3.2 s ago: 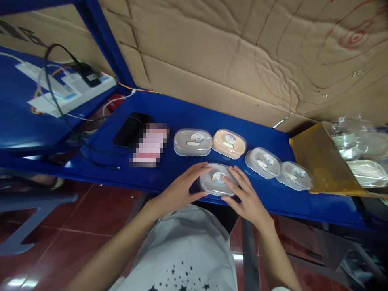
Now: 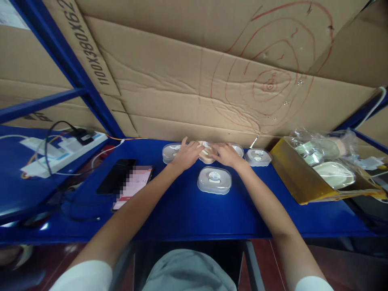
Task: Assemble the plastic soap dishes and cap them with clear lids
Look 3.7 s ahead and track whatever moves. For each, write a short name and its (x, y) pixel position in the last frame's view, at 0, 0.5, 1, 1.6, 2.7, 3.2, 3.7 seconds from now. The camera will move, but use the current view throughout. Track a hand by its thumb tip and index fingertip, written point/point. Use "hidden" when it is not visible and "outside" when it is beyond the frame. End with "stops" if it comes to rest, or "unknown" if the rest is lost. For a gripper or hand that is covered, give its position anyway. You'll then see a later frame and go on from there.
left hand: (198, 154)/(205, 148) (200, 156)/(204, 149) (203, 156)/(208, 148) (204, 158)/(208, 149) (209, 160)/(210, 151) (208, 159)/(211, 150) (205, 152)/(210, 140)

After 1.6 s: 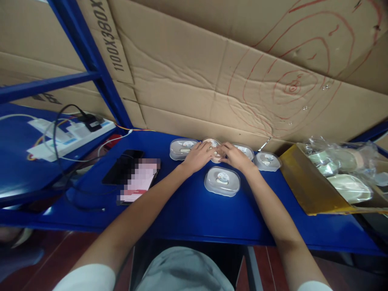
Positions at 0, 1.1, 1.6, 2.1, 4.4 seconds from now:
left hand: (212, 157)/(217, 148) (217, 159)/(219, 150) (216, 158)/(219, 149) (215, 151)/(221, 139) (298, 67)/(305, 87)

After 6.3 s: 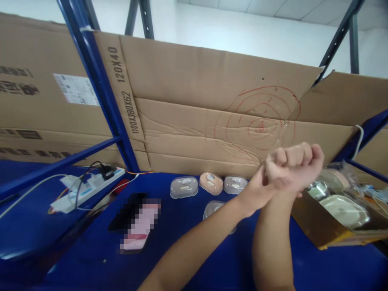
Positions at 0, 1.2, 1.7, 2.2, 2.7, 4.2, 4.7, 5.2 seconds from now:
clear lid with round sticker: (213, 210) (213, 210) (213, 210) (213, 210) (219, 209) (232, 190) stops
gray slotted soap dish: (212, 213) (212, 213) (212, 213) (212, 213) (219, 211) (225, 194) (252, 202) (256, 196)
clear lid with round sticker: (184, 186) (184, 186) (184, 186) (184, 186) (184, 186) (184, 186) (190, 190) (186, 180)
gray slotted soap dish: (184, 188) (184, 188) (184, 188) (184, 188) (184, 188) (184, 188) (190, 196) (193, 200)

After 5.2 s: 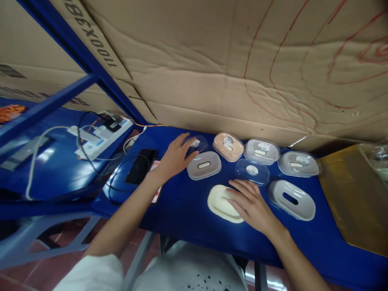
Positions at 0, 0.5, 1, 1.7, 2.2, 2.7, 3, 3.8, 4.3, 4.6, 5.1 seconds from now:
cream soap dish base: (226, 203) (229, 205) (229, 205) (229, 205) (229, 205) (229, 205) (231, 207) (227, 227) (221, 224) (219, 223) (212, 203)
gray slotted soap dish: (204, 165) (203, 164) (183, 164) (188, 159) (194, 147) stops
cream soap dish base: hidden (209, 179) (209, 179) (209, 179) (204, 186) (197, 179) stops
peach slotted soap dish: (228, 147) (228, 147) (228, 147) (223, 153) (238, 163) (214, 166) stops
gray slotted soap dish: (261, 153) (261, 153) (261, 153) (261, 153) (261, 153) (261, 152) (262, 161) (248, 191) (249, 176) (261, 154) (264, 154)
cream soap dish base: hidden hidden hidden hidden hidden hidden hidden (249, 204) (251, 174) stops
left hand: (196, 154)/(196, 141) (204, 173)/(207, 167) (210, 170)/(216, 161) (194, 169)/(198, 164) (211, 182)/(215, 170) (204, 191)/(209, 181) (228, 213)/(230, 199) (237, 203)/(240, 196) (238, 232)/(246, 228) (228, 252)/(231, 237) (225, 217)/(227, 206)
right hand: (231, 200)/(225, 191) (229, 171)/(226, 158) (234, 152)/(232, 141) (223, 159)/(220, 155) (241, 172)/(234, 168) (266, 159)/(266, 143) (270, 165)/(266, 151) (251, 206)/(245, 189) (249, 188)/(242, 180) (259, 168)/(252, 157) (305, 180)/(296, 158)

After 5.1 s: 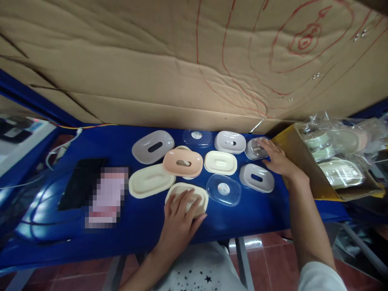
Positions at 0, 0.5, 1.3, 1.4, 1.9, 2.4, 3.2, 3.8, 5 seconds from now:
gray slotted soap dish: (153, 146) (153, 146) (153, 146) (153, 146) (153, 146) (153, 146) (189, 158) (186, 144) (186, 144)
peach slotted soap dish: (182, 162) (182, 162) (183, 161) (177, 154) (148, 130) (120, 133) (118, 137) stops
cream soap dish base: (187, 175) (187, 175) (187, 175) (187, 175) (187, 175) (187, 175) (187, 175) (185, 164) (185, 165)
gray slotted soap dish: (257, 150) (255, 163) (265, 154) (259, 159) (207, 160) (198, 150) (215, 156) (218, 166) (215, 168)
left hand: (201, 210)/(202, 199) (201, 213)/(205, 204) (182, 171)/(186, 167) (178, 165)/(180, 160) (147, 140)/(151, 131) (119, 143)/(118, 136) (178, 175)/(182, 160) (183, 177)/(188, 171) (171, 210)/(180, 196)
right hand: (264, 158)/(257, 142) (260, 152)/(257, 147) (264, 163)/(259, 154) (259, 168)/(253, 157) (206, 173)/(199, 165) (186, 162)/(175, 152) (222, 165)/(218, 158) (239, 182)/(229, 174) (231, 196)/(216, 188)

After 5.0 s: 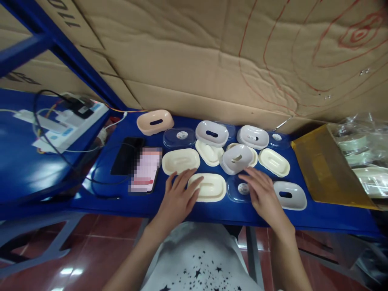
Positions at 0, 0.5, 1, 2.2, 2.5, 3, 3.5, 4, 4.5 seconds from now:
clear lid with round sticker: (240, 188) (240, 188) (240, 188) (240, 188) (240, 188) (240, 188) (242, 189) (237, 185) (213, 194)
gray slotted soap dish: (237, 158) (247, 159) (247, 160) (217, 182) (206, 193) (205, 195) (200, 199) (209, 196) (212, 197)
left hand: (196, 189)/(204, 178) (184, 179)/(191, 171) (181, 178)/(187, 173) (198, 204)/(197, 182) (194, 207)/(202, 194) (198, 209)/(200, 198) (192, 215)/(194, 202) (203, 211)/(205, 192) (207, 214)/(210, 189)
right hand: (251, 186)/(237, 177) (243, 172)/(241, 162) (213, 202)/(205, 198) (233, 198)/(218, 190) (216, 212)/(201, 208) (219, 151)/(214, 140) (251, 202)/(243, 193) (240, 201)/(237, 186) (224, 211)/(213, 199)

